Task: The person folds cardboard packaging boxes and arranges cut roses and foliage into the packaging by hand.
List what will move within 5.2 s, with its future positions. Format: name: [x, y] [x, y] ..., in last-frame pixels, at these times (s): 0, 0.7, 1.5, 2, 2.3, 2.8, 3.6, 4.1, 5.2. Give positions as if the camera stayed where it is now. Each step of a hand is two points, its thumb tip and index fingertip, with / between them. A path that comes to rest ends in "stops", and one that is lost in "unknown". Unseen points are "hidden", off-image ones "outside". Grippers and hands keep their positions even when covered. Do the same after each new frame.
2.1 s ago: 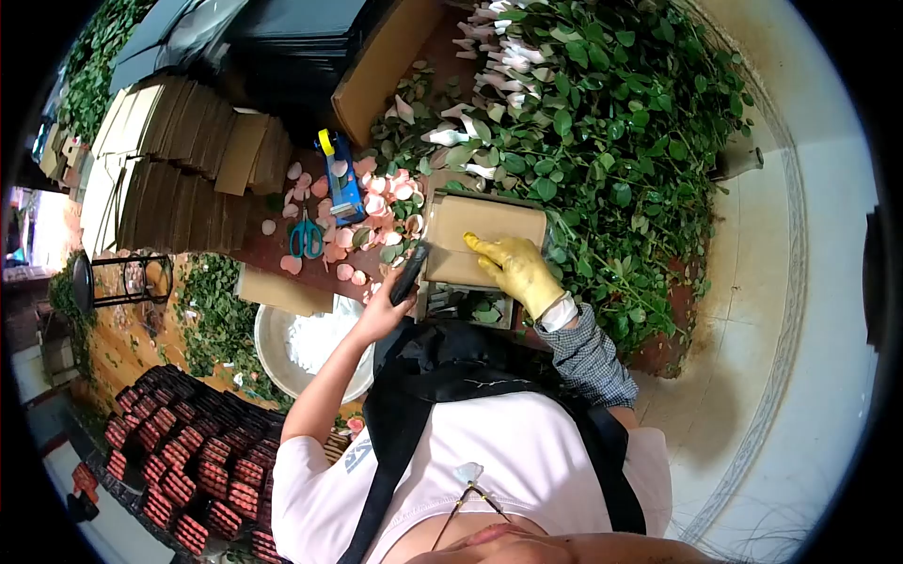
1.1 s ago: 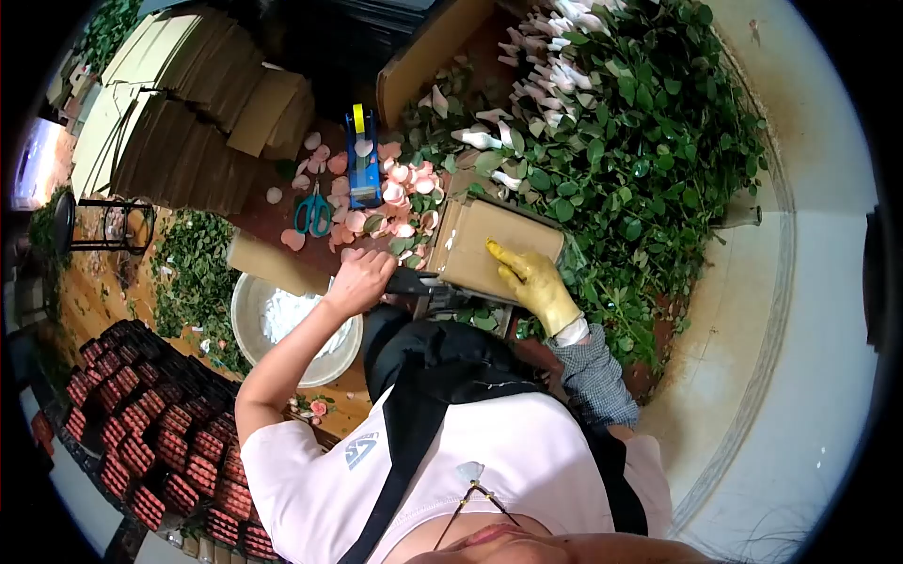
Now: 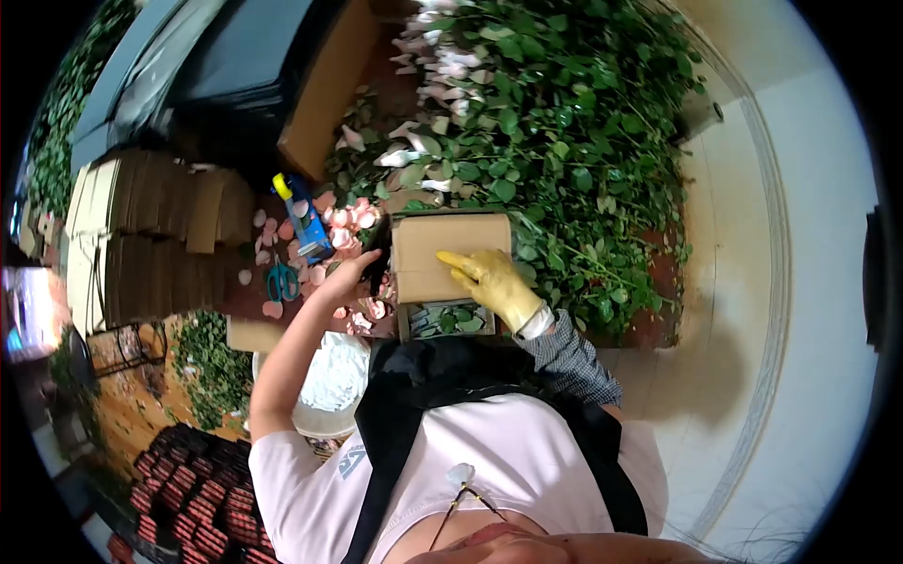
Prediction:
black stapler: [378, 254] [526, 296] [526, 287] [596, 286] [577, 278] [409, 309] [341, 292] stops
left hand: [377, 249]/[386, 260] [471, 280]/[480, 254] [471, 208]/[465, 196] unknown
right hand: [454, 273]/[441, 257] [538, 317]/[549, 307] [542, 313]/[536, 301] [605, 309]/[598, 292] [589, 308]/[573, 287] [442, 357]/[435, 318] [306, 257]/[322, 255] [331, 263]/[343, 261] [405, 232]/[429, 246]

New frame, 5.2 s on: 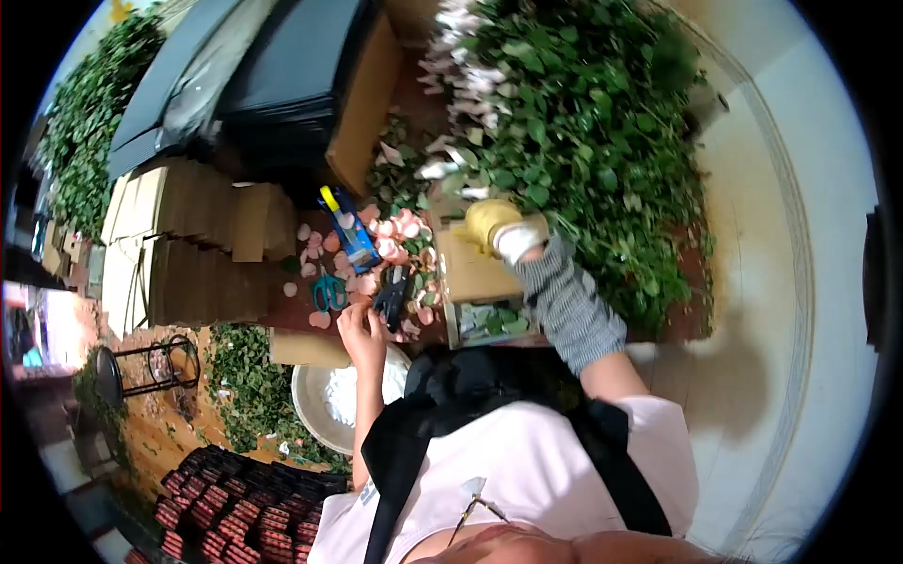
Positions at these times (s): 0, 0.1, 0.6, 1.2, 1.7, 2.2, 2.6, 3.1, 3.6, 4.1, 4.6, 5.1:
rose bouquet wrapped in brown cardboard: [487, 264] [487, 264] [487, 264] [487, 264] [487, 264] [487, 264] [487, 264] [496, 256] [608, 240] [689, 290] [674, 299] [597, 346]
strip of clear tape: hidden hidden [375, 285] [527, 256] [565, 270] [545, 276] hidden hidden hidden hidden hidden hidden
left hand: [371, 311]/[368, 303] [366, 308]/[363, 300] [353, 274]/[367, 276] [505, 210]/[499, 219] [557, 265]/[560, 215] [548, 263]/[552, 254] [552, 270]/[563, 246] [451, 280]/[428, 271] [580, 277]/[578, 231] [641, 320]/[633, 260] [588, 321]/[599, 265] [557, 399]/[533, 310]
right hand: [453, 234]/[476, 246] [395, 231]/[406, 221] [389, 308]/[393, 318] [548, 304]/[540, 312] [575, 297]/[565, 301] [544, 301]/[538, 307] [529, 307]/[530, 302] [565, 313]/[572, 293] [657, 289]/[644, 275] [738, 324]/[732, 304] [750, 336]/[746, 313] [714, 282]/[703, 251]

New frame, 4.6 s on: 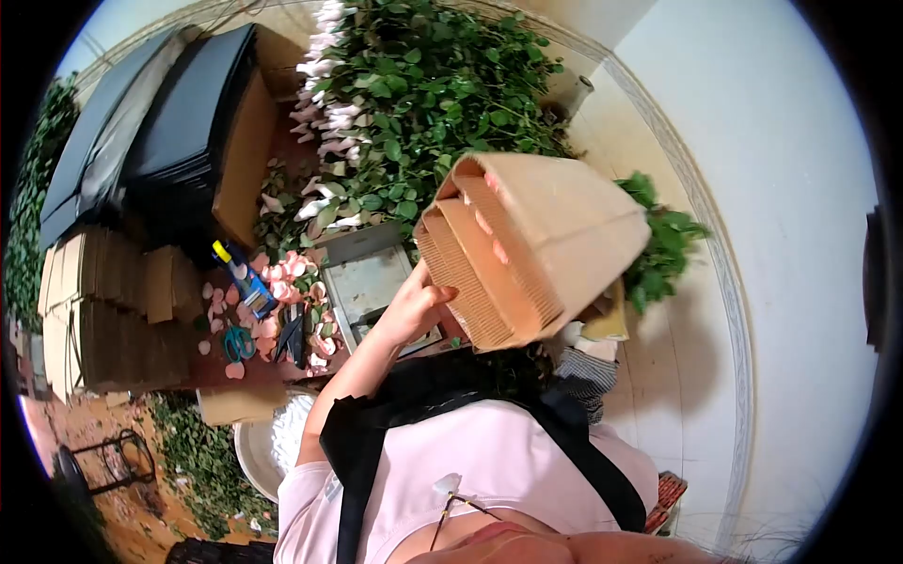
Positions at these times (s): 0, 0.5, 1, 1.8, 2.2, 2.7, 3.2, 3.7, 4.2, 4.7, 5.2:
rose bouquet wrapped in brown cardboard: [533, 247] [468, 311] [409, 478] outside [704, 538] [673, 538] hidden hidden hidden hidden hidden
black corrugated wrapping sheet with clear film: hidden hidden hidden hidden hidden hidden hidden hidden hidden [73, 167] [90, 117]
left hand: [448, 290]/[451, 241] [452, 377]/[395, 295] [465, 496]/[393, 531] outside [722, 513]/[711, 513] [691, 526]/[683, 518] outside [385, 505]/[395, 515] [376, 390]/[376, 409] [207, 402]/[195, 402] [75, 200]/[69, 170]
right hand: [644, 262]/[634, 246] [574, 221]/[557, 200] [316, 501]/[302, 506] outside outside outside outside [422, 420]/[406, 409] [423, 341]/[409, 319] [374, 272]/[369, 255] [378, 274]/[371, 256]

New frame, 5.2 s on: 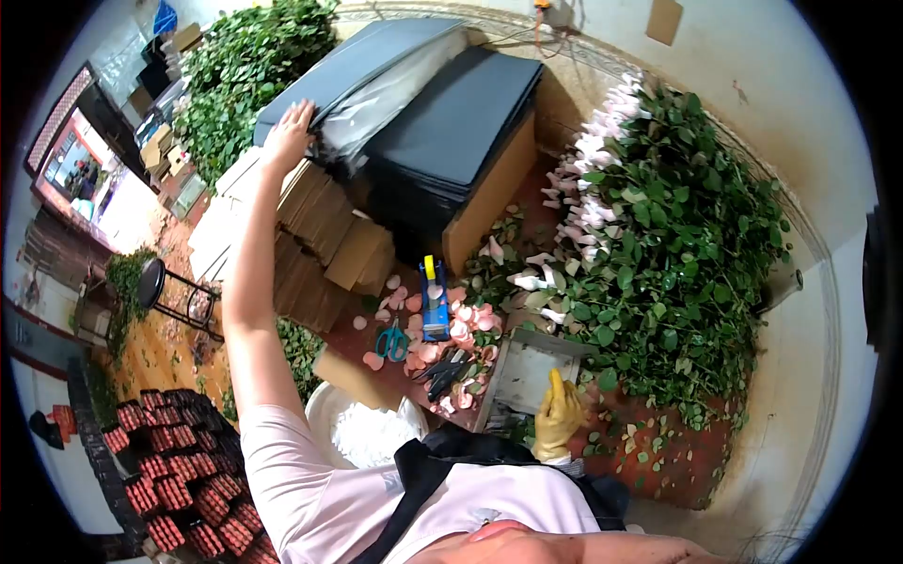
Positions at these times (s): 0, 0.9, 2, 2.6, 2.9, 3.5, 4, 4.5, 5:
black corrugated wrapping sheet with clear film: [353, 68] [353, 38] [550, 365] [588, 389] [542, 376] [545, 385] [543, 375] [543, 373] [553, 376]
left hand: [309, 134]/[312, 102] [371, 79]/[348, 52] [420, 202]/[412, 194] [495, 342]/[497, 331] [509, 368]/[509, 360] [533, 400]/[543, 359] stops
right hand: [551, 390]/[556, 372] [547, 399]/[550, 379] [684, 467]/[658, 422] [628, 383]/[637, 376] [559, 387]/[560, 375] [544, 349]/[550, 340] [595, 407]/[597, 415] [665, 354]/[661, 339] [555, 422]/[539, 398]

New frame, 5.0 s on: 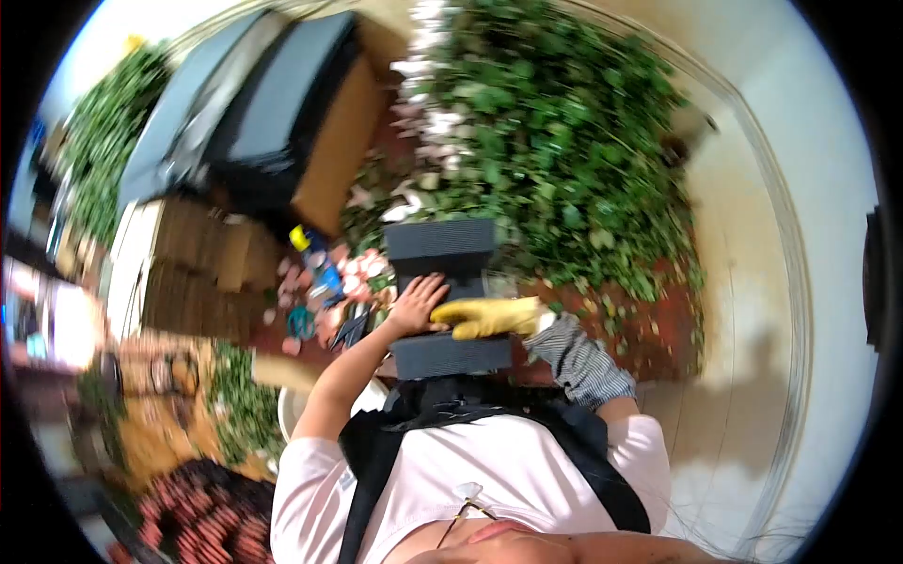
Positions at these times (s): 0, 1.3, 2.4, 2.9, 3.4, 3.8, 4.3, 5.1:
small brown cardboard divider: hidden [237, 242] [426, 303] [424, 297] [428, 307] [429, 312] [428, 311] [426, 299]
leafy rose with white bud sleeve: hidden hidden hidden hidden hidden [548, 108] [590, 145] [533, 330]
left hand: [447, 328]/[445, 285] [242, 260]/[236, 254] [417, 296]/[403, 297] [436, 317]/[427, 302] [440, 337]/[430, 320] [438, 335]/[431, 323] [443, 330]/[431, 322] [437, 342]/[438, 329]
right hand: [454, 339]/[435, 320] [462, 324]/[443, 280] [447, 298]/[430, 284] [466, 353]/[466, 337] [529, 297]/[500, 280] [574, 111]/[577, 97] [660, 184]/[661, 169] [608, 316]/[621, 296]

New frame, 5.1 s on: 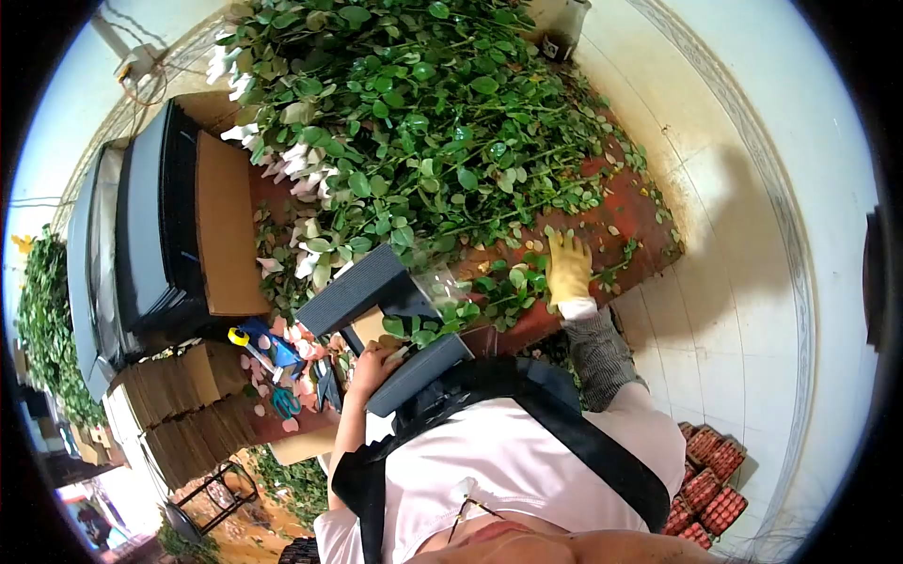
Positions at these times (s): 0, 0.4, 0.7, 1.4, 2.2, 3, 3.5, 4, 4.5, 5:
leafy rose with white bud sleeve: [487, 300] [471, 312] [474, 306] [475, 313] hidden hidden hidden hidden hidden hidden
leafy rose with white bud sleeve: hidden [450, 208] [450, 183] [470, 300] [461, 301] [459, 300] [457, 301] [463, 298] hidden hidden
leafy rose with white bud sleeve: hidden hidden hidden hidden hidden [361, 89] [379, 121] [351, 231] [416, 263] [438, 292]
left hand: [400, 362]/[395, 349] [399, 359]/[386, 349] [396, 357]/[387, 346] [391, 358]/[385, 335] [400, 361]/[383, 338] [389, 359]/[383, 338] [391, 356]/[386, 341] [390, 354]/[385, 341] [353, 335]/[328, 305] [391, 348]/[368, 327]
right hand: [552, 254]/[556, 229] [466, 223]/[461, 216] [515, 170]/[507, 163] [502, 301]/[494, 296] [443, 223]/[432, 198] [371, 70]/[359, 59] [376, 142]/[379, 116] [398, 187]/[395, 179] [497, 227]/[472, 212] [491, 265]/[472, 252]

